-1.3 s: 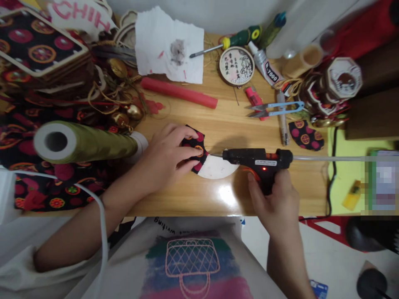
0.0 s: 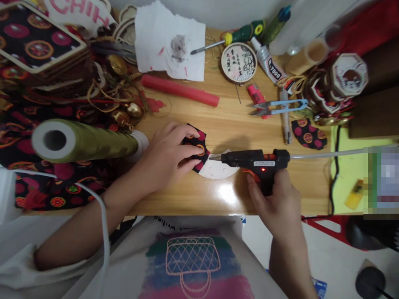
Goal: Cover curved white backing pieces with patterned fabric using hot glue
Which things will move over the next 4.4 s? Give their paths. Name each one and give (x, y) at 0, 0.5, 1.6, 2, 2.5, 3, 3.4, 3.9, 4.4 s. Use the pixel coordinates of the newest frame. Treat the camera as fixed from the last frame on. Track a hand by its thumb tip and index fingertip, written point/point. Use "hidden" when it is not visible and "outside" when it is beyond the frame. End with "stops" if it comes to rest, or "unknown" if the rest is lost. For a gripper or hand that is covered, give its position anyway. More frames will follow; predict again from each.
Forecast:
black hot glue gun: (259, 163) (252, 172) (248, 171) (249, 172) (251, 170) (247, 170) (253, 172) (275, 183) (280, 185)
curved black patterned fabric piece: (197, 149) (197, 149) (198, 149) (197, 149) (197, 149) (197, 148) (197, 149) (189, 143) (205, 158)
curved white backing piece: (216, 169) (218, 162) (217, 162) (217, 162) (216, 161) (216, 160) (217, 162) (209, 155) (225, 163)
left hand: (200, 157)/(202, 155) (199, 157)/(201, 155) (198, 157)/(201, 156) (198, 158)/(201, 156) (199, 158)/(201, 156) (198, 158)/(202, 156) (198, 157)/(201, 156) (191, 144)/(188, 141) (196, 169)/(203, 162)
right hand: (251, 178)/(267, 181) (245, 185)/(260, 189) (244, 187)/(256, 188) (249, 187)/(256, 188) (246, 186)/(256, 187) (242, 185)/(257, 187) (248, 186)/(265, 190) (259, 196)/(276, 206) (263, 196)/(278, 205)

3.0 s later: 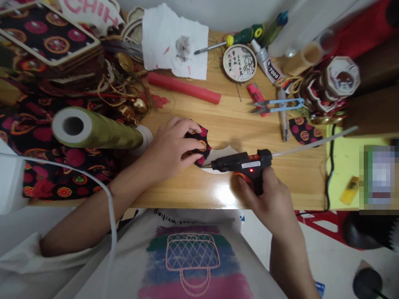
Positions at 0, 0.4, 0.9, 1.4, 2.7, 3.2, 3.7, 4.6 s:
black hot glue gun: (247, 164) (253, 166) (272, 176) (276, 179) (267, 156) stops
curved black patterned fabric piece: (199, 144) (199, 144) (192, 138) (208, 150) (200, 148) (219, 149) (208, 149) (211, 154)
curved white backing piece: (218, 155) (218, 157) (211, 150) (226, 156) (220, 152) (217, 146) (215, 139) hidden
left hand: (200, 153)/(204, 151) (200, 152)/(203, 151) (194, 139)/(190, 137) (200, 161)/(206, 155) (191, 150)/(188, 151) (205, 167)/(213, 155) (189, 164)/(200, 143) (199, 172)/(205, 145)
right hand: (243, 179)/(256, 181) (248, 179)/(264, 184) (258, 189)/(275, 199) (262, 189)/(276, 198) (249, 179)/(261, 173) (217, 157)/(234, 140) (220, 157)/(213, 153) (222, 159)/(217, 157)

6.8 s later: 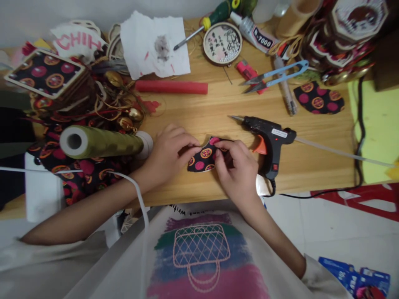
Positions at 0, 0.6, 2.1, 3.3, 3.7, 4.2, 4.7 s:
yellow lighter: (394, 170) (394, 170) (394, 170) (394, 170) (357, 133) (306, 82) (251, 26)
left hand: (200, 147)/(197, 149) (199, 164)/(198, 159) (187, 171)/(205, 174) (187, 190)/(202, 176) (188, 189)/(201, 176) (189, 189)/(203, 177) (190, 193)/(203, 175)
right hand: (218, 151)/(213, 148) (218, 151)/(213, 148) (219, 151)/(212, 148) (332, 175)/(316, 167) outside outside (258, 40)/(266, 47)

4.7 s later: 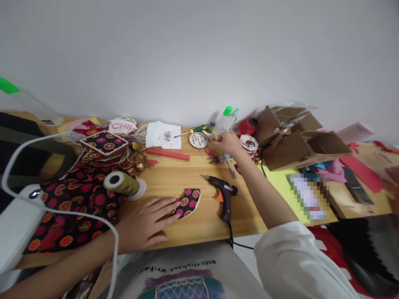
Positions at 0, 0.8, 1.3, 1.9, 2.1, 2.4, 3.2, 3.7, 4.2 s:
curved white backing piece: (198, 201) (197, 201) (197, 200) (197, 199) (197, 199) (197, 199) (201, 197) (201, 194) (201, 194)
yellow lighter: (211, 137) (215, 147) (217, 153) stops
left hand: (167, 235)/(180, 217) (166, 233)/(179, 218) (165, 227)/(180, 216) (166, 226)/(182, 215) (166, 226)/(184, 214) (166, 226)/(184, 215) (179, 232)/(186, 209) (178, 235)/(185, 211) (181, 233)/(184, 205)
right hand: (214, 143)/(218, 145) (229, 162)/(232, 165) (303, 208)/(298, 209) (297, 198)/(312, 194) (297, 198)/(314, 194) (305, 195)/(316, 193) (217, 211)/(213, 217) (191, 216)/(185, 205) (193, 215)/(186, 206)

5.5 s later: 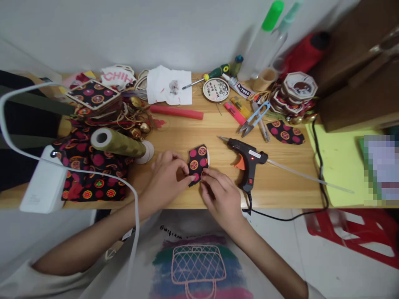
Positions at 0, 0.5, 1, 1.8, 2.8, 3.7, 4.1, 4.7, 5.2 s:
curved black patterned fabric piece: (197, 164) (195, 164) (191, 187) (194, 226) (238, 183) (216, 190) (220, 209) (214, 193) (209, 183)
curved white backing piece: (208, 157) (207, 158) (204, 176) (209, 208) (255, 157) (217, 162) (221, 181) (211, 169) (206, 161)
left hand: (192, 174)/(186, 172) (191, 174)/(185, 157) (200, 201)/(196, 180) (194, 257)/(186, 248) (243, 186)/(229, 208) (206, 190)/(201, 216) (232, 234)/(221, 237) (228, 214)/(215, 213) (223, 200)/(212, 196)
right hand: (205, 184)/(197, 178) (207, 189)/(209, 168) (195, 198)/(201, 191) (208, 245)/(211, 236) (258, 182)/(255, 201) (221, 211)/(227, 216) (243, 226)/(235, 248) (240, 208)/(229, 237) (236, 194)/(234, 209)

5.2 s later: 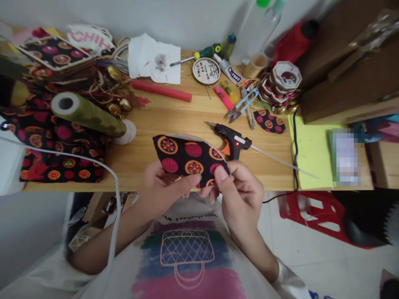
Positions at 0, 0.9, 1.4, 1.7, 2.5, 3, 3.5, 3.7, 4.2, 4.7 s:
curved black patterned fabric piece: (191, 160) (196, 164) (196, 160) (194, 163) (197, 168) (195, 168) (196, 169) (193, 167) (191, 157) (183, 160)
curved white backing piece: (189, 138) (197, 143) (200, 137) (203, 140) (210, 149) (208, 149) (209, 160) (205, 160) (199, 145) (196, 150)
left hand: (204, 176)/(193, 174) (212, 183)/(200, 179) (199, 163)/(190, 175) (202, 172)/(194, 198) (204, 185)/(207, 209) (199, 176)/(184, 208) (196, 174)/(195, 167) (191, 169)/(197, 148) (185, 156)/(196, 149) (174, 157)/(186, 159)
right hand: (216, 169)/(214, 185) (224, 170)/(218, 185) (204, 177)/(207, 194) (215, 170)/(211, 196) (219, 172)/(212, 197) (208, 181)/(210, 204) (197, 182)/(196, 179) (204, 176)/(204, 174) (222, 153)/(237, 156) (232, 156)/(235, 153)

